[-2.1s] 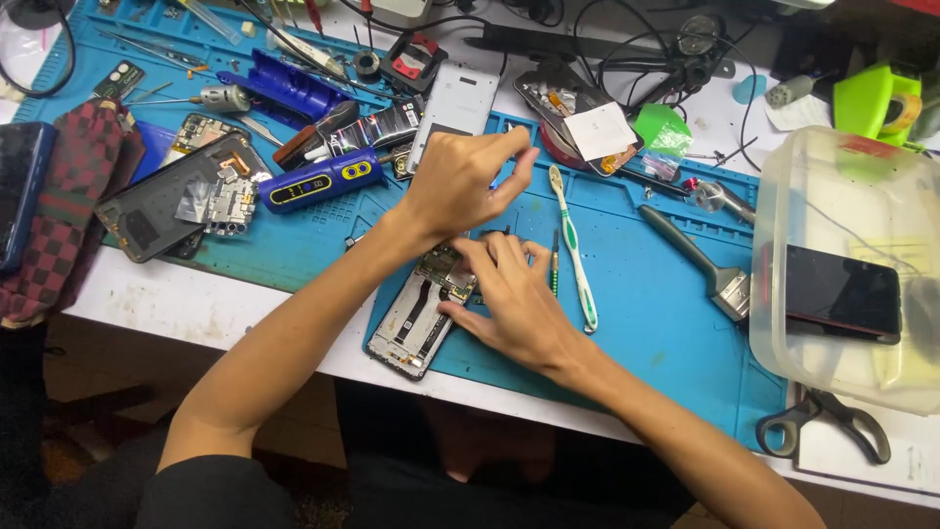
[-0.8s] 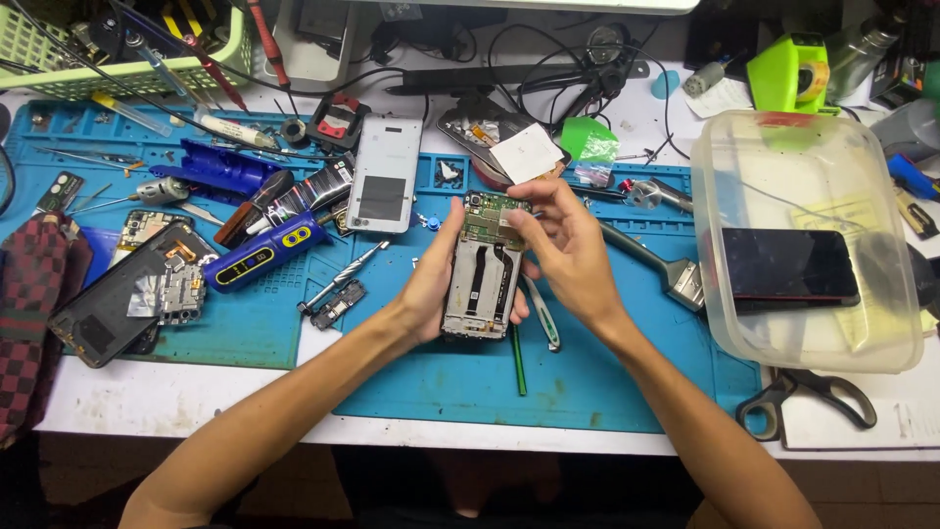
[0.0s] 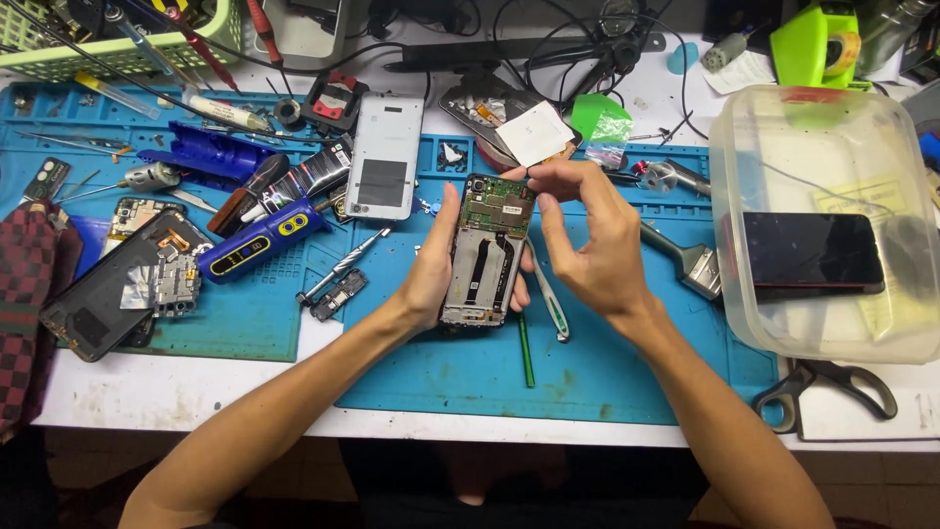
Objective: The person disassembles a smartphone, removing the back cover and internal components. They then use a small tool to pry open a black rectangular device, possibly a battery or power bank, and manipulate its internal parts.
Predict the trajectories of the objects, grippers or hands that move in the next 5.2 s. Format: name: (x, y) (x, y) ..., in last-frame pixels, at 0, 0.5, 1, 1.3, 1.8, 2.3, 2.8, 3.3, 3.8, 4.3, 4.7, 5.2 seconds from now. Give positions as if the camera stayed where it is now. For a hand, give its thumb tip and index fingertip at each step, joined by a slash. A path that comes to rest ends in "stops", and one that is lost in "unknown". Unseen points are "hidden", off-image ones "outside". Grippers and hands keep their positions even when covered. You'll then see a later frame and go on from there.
opened smartphone chassis: (486, 253) (489, 258) (484, 251) (490, 256) (441, 210) (350, 157) (335, 152) (383, 173) (405, 187) (364, 170) (304, 183) (230, 151)
black phone battery: hidden hidden hidden hidden (457, 300) (457, 300) (452, 296) (472, 292) (775, 161) (769, 175) stops
small green circuit board: hidden hidden hidden hidden (458, 330) (456, 332) (455, 318) (476, 313) (786, 143) (762, 161) (744, 175) (744, 175)
tiny metal bracket: hidden hidden hidden hidden hidden (418, 264) (418, 264) (418, 264) (418, 264) (418, 264) (418, 264) (342, 291)
left hand: (441, 204)/(533, 238) (452, 194)/(539, 204) (446, 196)/(520, 174) (459, 200)/(526, 184) (373, 142)/(487, 134) (284, 97)/(398, 142) (268, 94)/(381, 127) (328, 107)/(419, 84) (358, 110)/(449, 93) (316, 97)/(412, 83) (286, 116)/(368, 136) (190, 93)/(277, 113)
right hand: (544, 194)/(530, 169) (564, 193)/(544, 175) (537, 202)/(527, 177) (539, 194)/(532, 186) (534, 200)/(526, 189) (462, 348)/(463, 310) (452, 346)/(453, 286) (471, 332)/(477, 280) (743, 184)/(803, 152) (751, 157)/(821, 137) (416, 275)/(411, 241) (359, 299)/(350, 292)

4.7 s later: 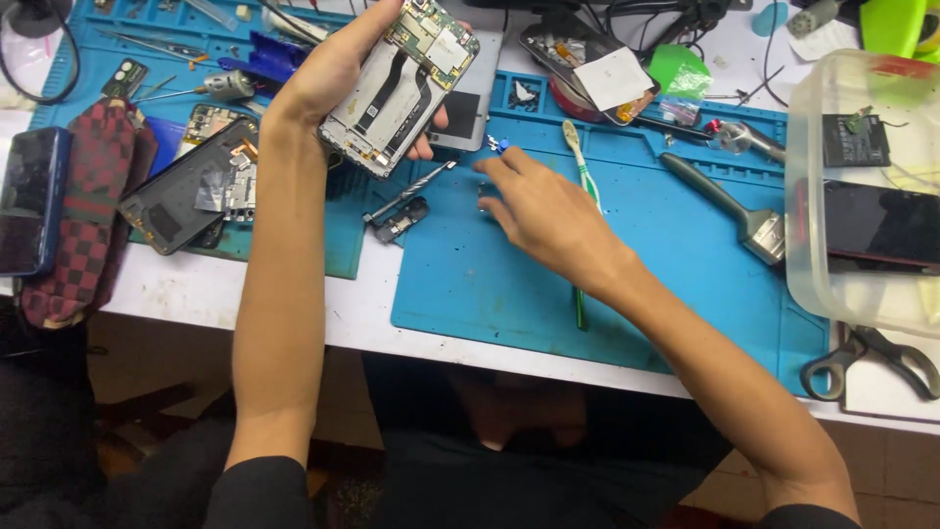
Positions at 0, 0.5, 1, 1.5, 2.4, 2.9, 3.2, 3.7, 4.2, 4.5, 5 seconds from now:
opened smartphone chassis: (399, 88) (327, 51) (407, 91) (404, 72) (439, 89) (364, 21) (375, 29) (474, 87) (543, 163) (540, 163) (537, 159)
black speaker module: (399, 220) (399, 220) (399, 232) (466, 223) (712, 162) (848, 129) stops
silver phone back cover: (467, 96) (467, 96) (467, 96) (467, 96) (465, 87) (463, 82) (560, 110) (693, 214) (681, 203) stops
tiny metal bracket: (480, 198) (411, 211) hidden hidden hidden hidden hidden hidden hidden hidden hidden
left hand: (401, 9)/(464, 49) outside/(374, 18) (412, 10)/(457, 102) outside/(453, 41) outside/(495, 77) outside outside outside/(516, 67) (547, 75)/(589, 151) (545, 76)/(580, 152) (543, 71)/(576, 151)
right hand: (484, 204)/(481, 171) (428, 219)/(421, 211) (416, 231)/(402, 209) (479, 233)/(487, 219) (760, 108)/(790, 92) (489, 145)/(476, 135) (569, 183)/(562, 198) (632, 242)/(629, 225) (897, 136)/(903, 103) (851, 175)/(865, 91) (850, 174)/(858, 113)

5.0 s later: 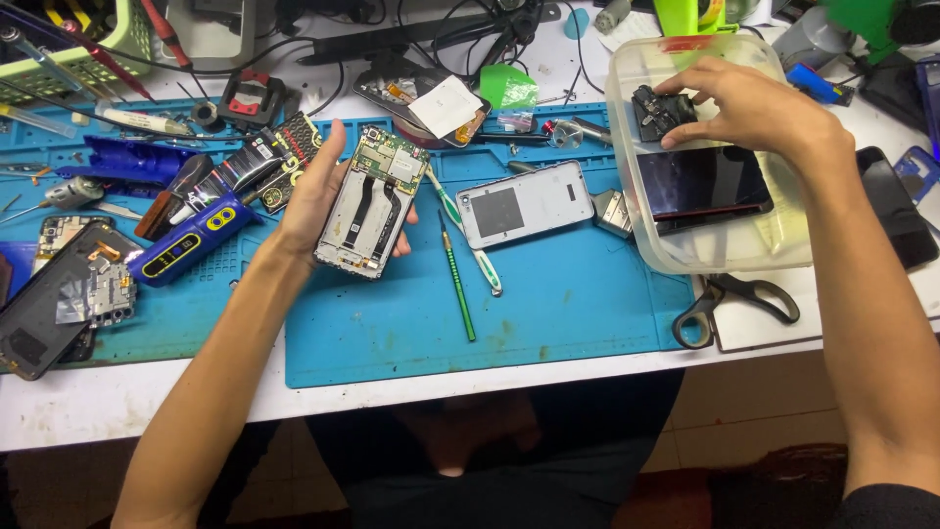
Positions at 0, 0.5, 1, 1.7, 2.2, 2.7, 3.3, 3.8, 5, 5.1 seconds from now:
opened smartphone chassis: (372, 201) (361, 205) (352, 201) (245, 156) (215, 159) (245, 164) (259, 171) (229, 159) (225, 157) (222, 157)
black phone battery: (664, 115) (663, 102) (540, 198) (509, 213) (480, 227) stops
black speaker module: (652, 109) (653, 96) (535, 189) hidden hidden hidden (508, 208) stops
small blue flex-cable component: (363, 188) (363, 188) (363, 188) (363, 188) (376, 179) (461, 202) (418, 219) (384, 232) hidden hidden
left hand: (343, 125)/(413, 184) (336, 127)/(414, 188) (322, 121)/(405, 178) (171, 89)/(293, 121) (147, 88)/(272, 119) (182, 89)/(293, 132) (203, 92)/(320, 135) (168, 90)/(286, 121) (167, 84)/(272, 105) (158, 83)/(262, 90)
right hand: (665, 146)/(660, 92) (658, 135)/(676, 82) (553, 231)/(535, 160) (418, 215)/(412, 181) (376, 186)/(380, 178) (463, 198)/(453, 198) (407, 252)/(392, 260) (404, 226)/(393, 227) (326, 222)/(324, 213) (326, 230)/(322, 216)

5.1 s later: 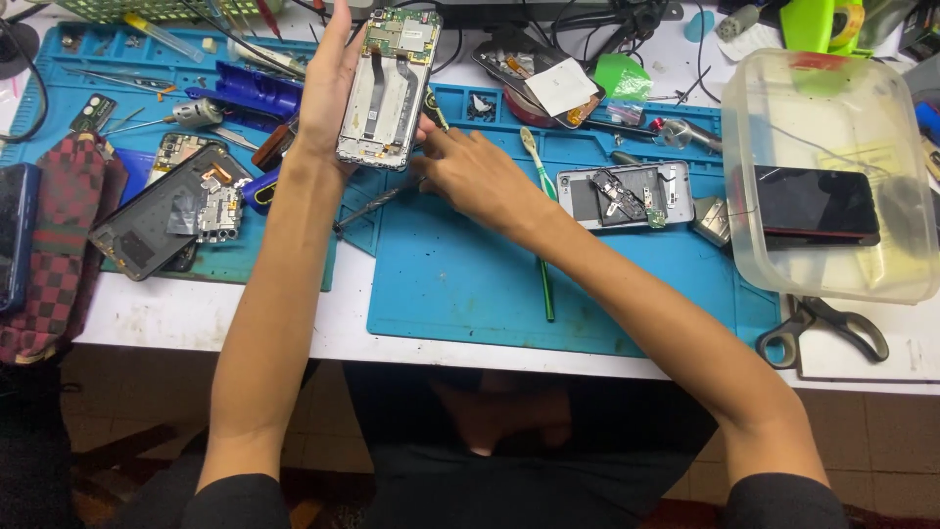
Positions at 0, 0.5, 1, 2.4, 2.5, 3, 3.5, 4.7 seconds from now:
opened smartphone chassis: (389, 88) (424, 123) (455, 143) (436, 134) stops
silver precision screwdriver: (378, 201) (556, 140) (543, 169) (528, 144) (527, 144) (516, 142) (515, 143) (466, 102)
left hand: (349, 7)/(421, 34) (428, 67)/(427, 87) (463, 96)/(448, 100) (536, 148)/(549, 138) (535, 150)/(546, 143) (523, 145)/(534, 154) (518, 145)/(526, 154) (478, 105)/(480, 115)
right hand: (425, 187)/(424, 173) (574, 131)/(577, 124) (550, 149)/(550, 144) (560, 134)/(552, 132) (555, 134)/(552, 138) (548, 135)/(543, 139) (547, 141)/(548, 156) (497, 176)/(487, 162)

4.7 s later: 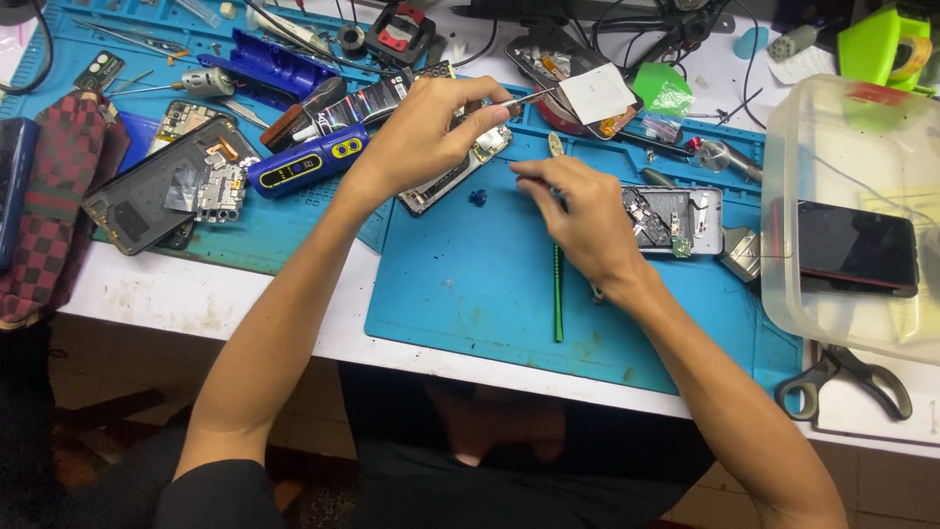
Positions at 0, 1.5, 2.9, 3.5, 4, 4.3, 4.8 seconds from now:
silver precision screwdriver: (496, 107) (513, 107) (541, 137) (544, 136) (549, 134) (547, 138) (486, 78)
left hand: (507, 110)/(508, 119) (520, 109)/(511, 128) (540, 133)/(536, 158) (541, 133)/(536, 155) (544, 135)/(546, 151) (544, 135)/(552, 157) (489, 73)/(506, 88)
right hand: (519, 186)/(510, 170) (533, 179)/(535, 188) (563, 137)/(556, 146) (571, 139)/(569, 142) (576, 132)/(566, 142) (578, 137)/(572, 144) (499, 199)/(491, 193)

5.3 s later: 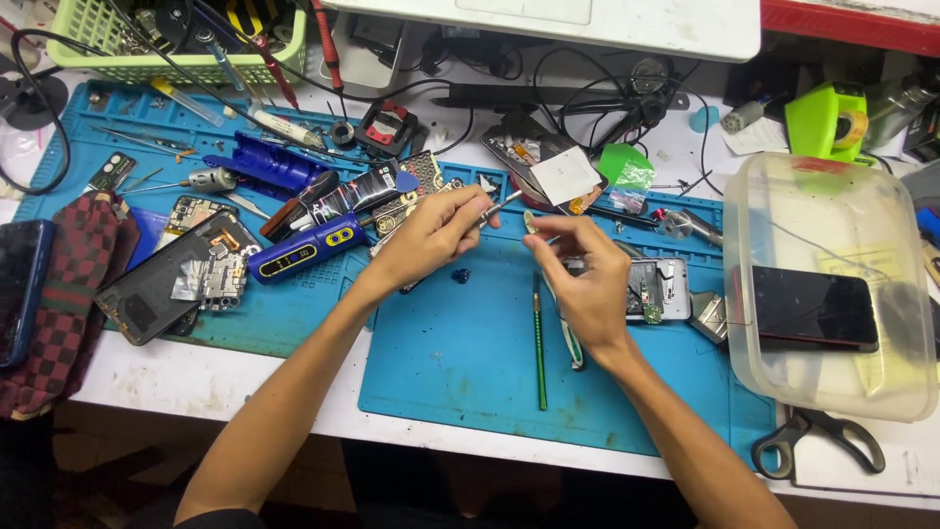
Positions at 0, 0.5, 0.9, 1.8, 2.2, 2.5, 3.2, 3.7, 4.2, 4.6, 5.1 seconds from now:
black phone battery: (639, 289) (639, 289) (639, 289) (639, 289) (639, 289) (639, 289) (639, 289) (639, 289) (611, 302) (712, 263) (827, 228)
black speaker module: (614, 282) (614, 282) (614, 282) (614, 282) (614, 282) (614, 282) (614, 282) (614, 282) (602, 290) (700, 249) (819, 219)
silver phone back cover: (627, 289) (627, 289) (627, 289) (627, 289) (627, 289) (627, 289) (627, 289) (618, 288) (602, 297) (687, 255) (816, 222)
silver precision screwdriver: (485, 216) (497, 239) (496, 237) (459, 188) (458, 193) (464, 193) (460, 194) (463, 192) (462, 194) (468, 193) (476, 190)
small blue flex-cable component: (460, 275) (460, 275) (460, 275) (460, 275) (460, 275) (460, 275) (460, 275) (460, 275) (551, 287) (639, 246) (796, 205)
left hand: (482, 196)/(492, 229) (493, 220)/(513, 241) (494, 218)/(508, 246) (455, 174)/(467, 204) (456, 174)/(470, 204) (458, 177)/(471, 206) (457, 176)/(470, 207) (461, 176)/(471, 207) (460, 175)/(472, 204) (465, 178)/(463, 206) (479, 181)/(472, 213)
right hand: (527, 237)/(529, 223) (536, 229)/(532, 220) (541, 228)/(541, 228) (466, 281)/(454, 258) (469, 273)/(459, 265) (473, 276)/(456, 268) (563, 280)/(559, 274) (589, 294)/(585, 254) (604, 337)/(587, 265) (698, 311)/(668, 214) (809, 263)/(804, 188)

